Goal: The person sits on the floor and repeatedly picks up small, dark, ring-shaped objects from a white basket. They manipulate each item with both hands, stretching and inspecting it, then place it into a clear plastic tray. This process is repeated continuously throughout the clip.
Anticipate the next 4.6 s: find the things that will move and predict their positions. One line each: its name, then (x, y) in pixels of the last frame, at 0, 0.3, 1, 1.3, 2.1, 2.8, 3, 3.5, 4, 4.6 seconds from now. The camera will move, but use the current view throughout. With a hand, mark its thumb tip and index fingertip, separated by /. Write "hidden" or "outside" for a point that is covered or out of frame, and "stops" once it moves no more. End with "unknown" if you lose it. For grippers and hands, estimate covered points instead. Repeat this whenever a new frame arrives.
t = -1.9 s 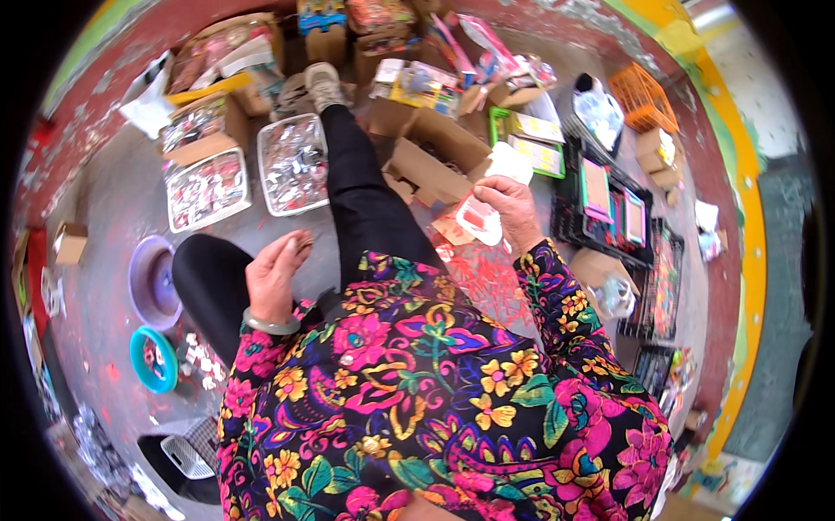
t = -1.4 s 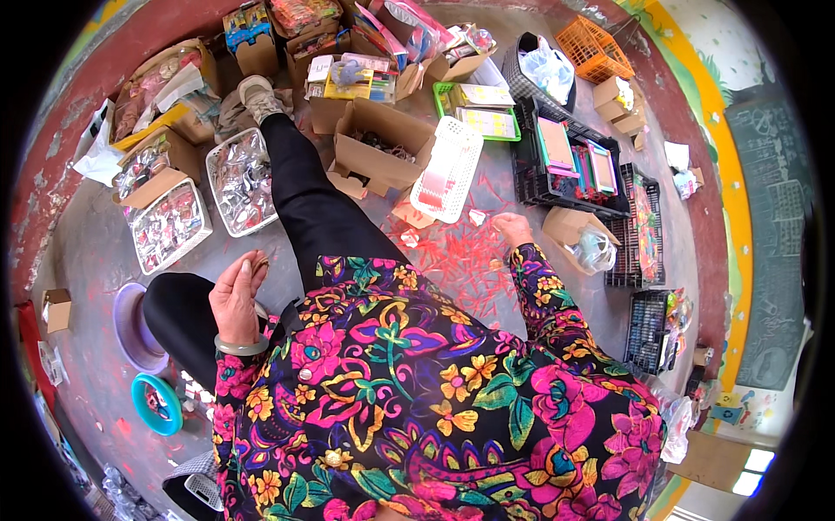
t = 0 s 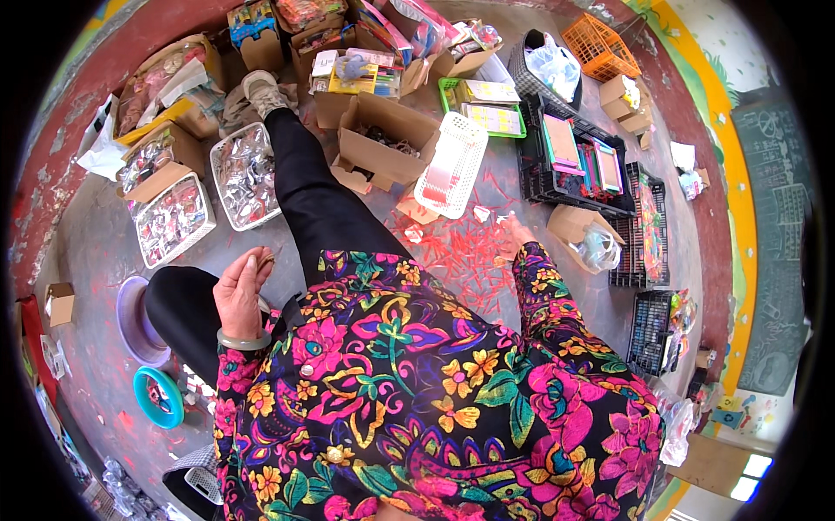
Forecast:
tan knotted hair tie: hidden (265, 262) (279, 263) (277, 264) (281, 260) stops
small clear plastic bag: hidden (498, 229) (435, 194) (299, 232) (280, 256) stops
right hand: (507, 213)/(502, 224) (507, 221)/(497, 226) (449, 178)/(445, 182) (313, 233)/(295, 210) (284, 236)/(278, 235) (290, 238)/(278, 233) (294, 240)/(281, 240) (298, 240)/(282, 241) (297, 243)/(280, 245) (279, 244)/(277, 240)

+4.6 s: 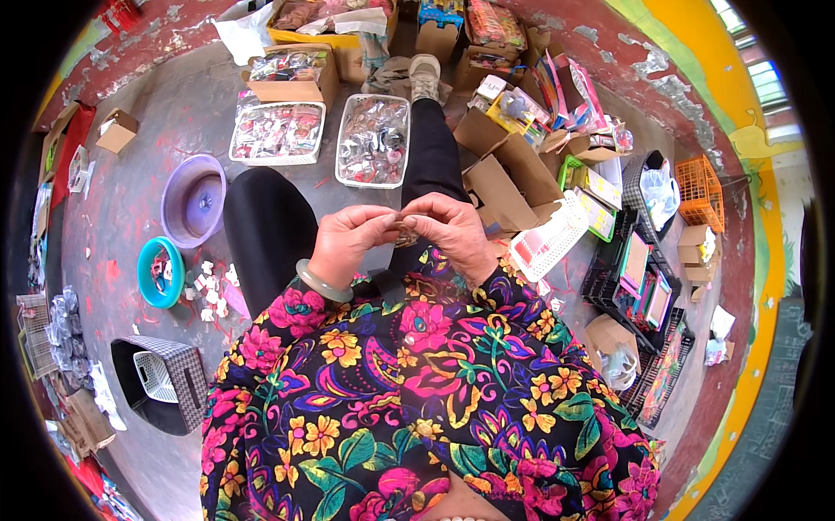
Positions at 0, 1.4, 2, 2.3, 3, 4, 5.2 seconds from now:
tan knotted hair tie: (404, 234) hidden (393, 260) (394, 253) (379, 207) (379, 165) hidden
small clear plastic bag: (403, 231) hidden (392, 266) (390, 260) (380, 212) (375, 166) hidden
left hand: (384, 216)/(393, 213) (400, 245)/(404, 234) (376, 262)/(381, 254) (373, 255)/(377, 248) (343, 194)/(361, 200) (353, 204)/(363, 205) (349, 196)/(355, 206)
right hand: (413, 217)/(409, 212) (413, 247)/(417, 241) (409, 263)/(409, 254) (408, 247)/(412, 240) (410, 211)/(400, 209) (385, 149)/(383, 153) (545, 252)/(545, 251)

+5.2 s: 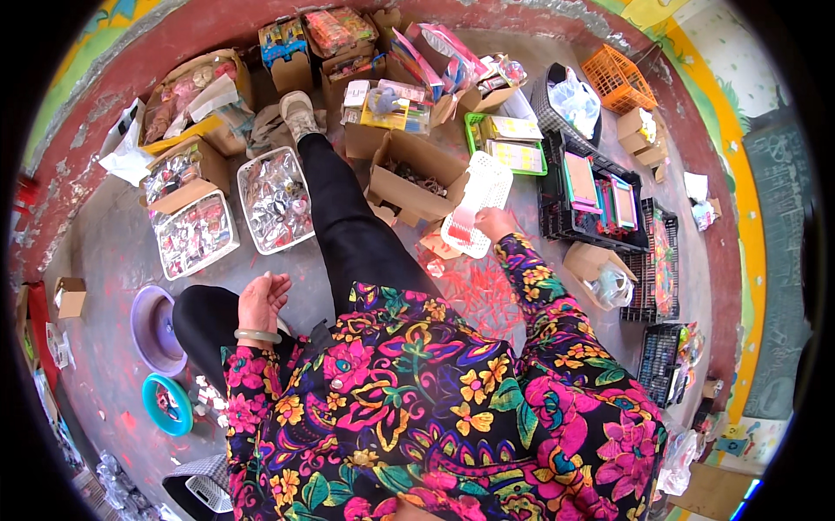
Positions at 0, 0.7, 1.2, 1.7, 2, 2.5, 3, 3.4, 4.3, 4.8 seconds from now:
small clear plastic bag: hidden hidden hidden hidden hidden hidden hidden (469, 207) (304, 249) (279, 302)
dark hair tie with bead: hidden hidden hidden hidden hidden hidden hidden hidden (339, 289) (315, 287)
left hand: (267, 273)/(277, 278) (267, 276)/(277, 281) (268, 278)/(278, 283) (268, 277)/(277, 283) (269, 276)/(278, 282) (268, 276)/(277, 282) (268, 276)/(276, 282) (267, 276)/(275, 281) (270, 283)/(285, 270) (251, 291)/(255, 291)
right hand: (481, 220)/(482, 218) (456, 219)/(464, 222) (457, 214)/(477, 215) (461, 213)/(464, 219) (466, 215)/(472, 219) (471, 216)/(474, 217) (473, 215)/(479, 215) (477, 197)/(473, 201) (320, 254)/(324, 271) (305, 276)/(306, 276)

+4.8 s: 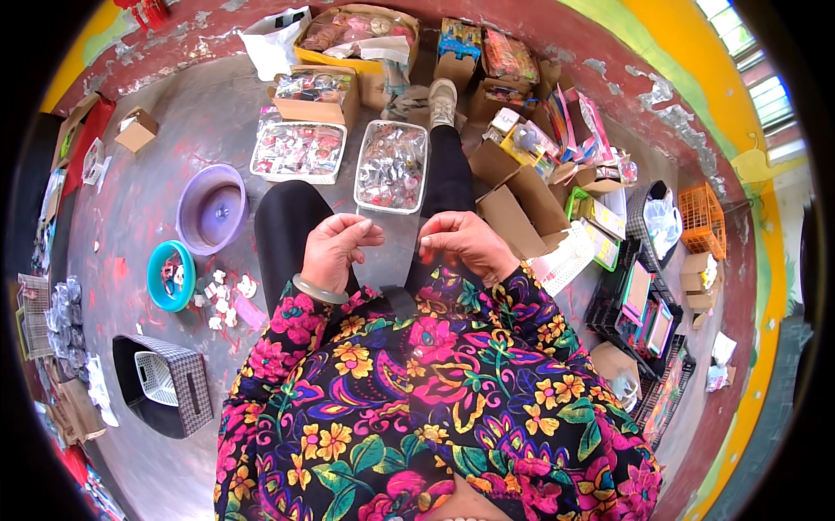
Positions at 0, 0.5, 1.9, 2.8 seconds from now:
small clear plastic bag: (385, 247) (385, 258) (359, 296) (365, 308)
dark hair tie with bead: (427, 254) (423, 224) hidden hidden
left hand: (364, 223)/(366, 225) (356, 246)/(358, 246) (356, 280)/(366, 272) (367, 284)/(378, 284)
right hand: (425, 239)/(423, 240) (428, 227)/(420, 226) (378, 281)/(376, 278) (396, 287)/(392, 282)

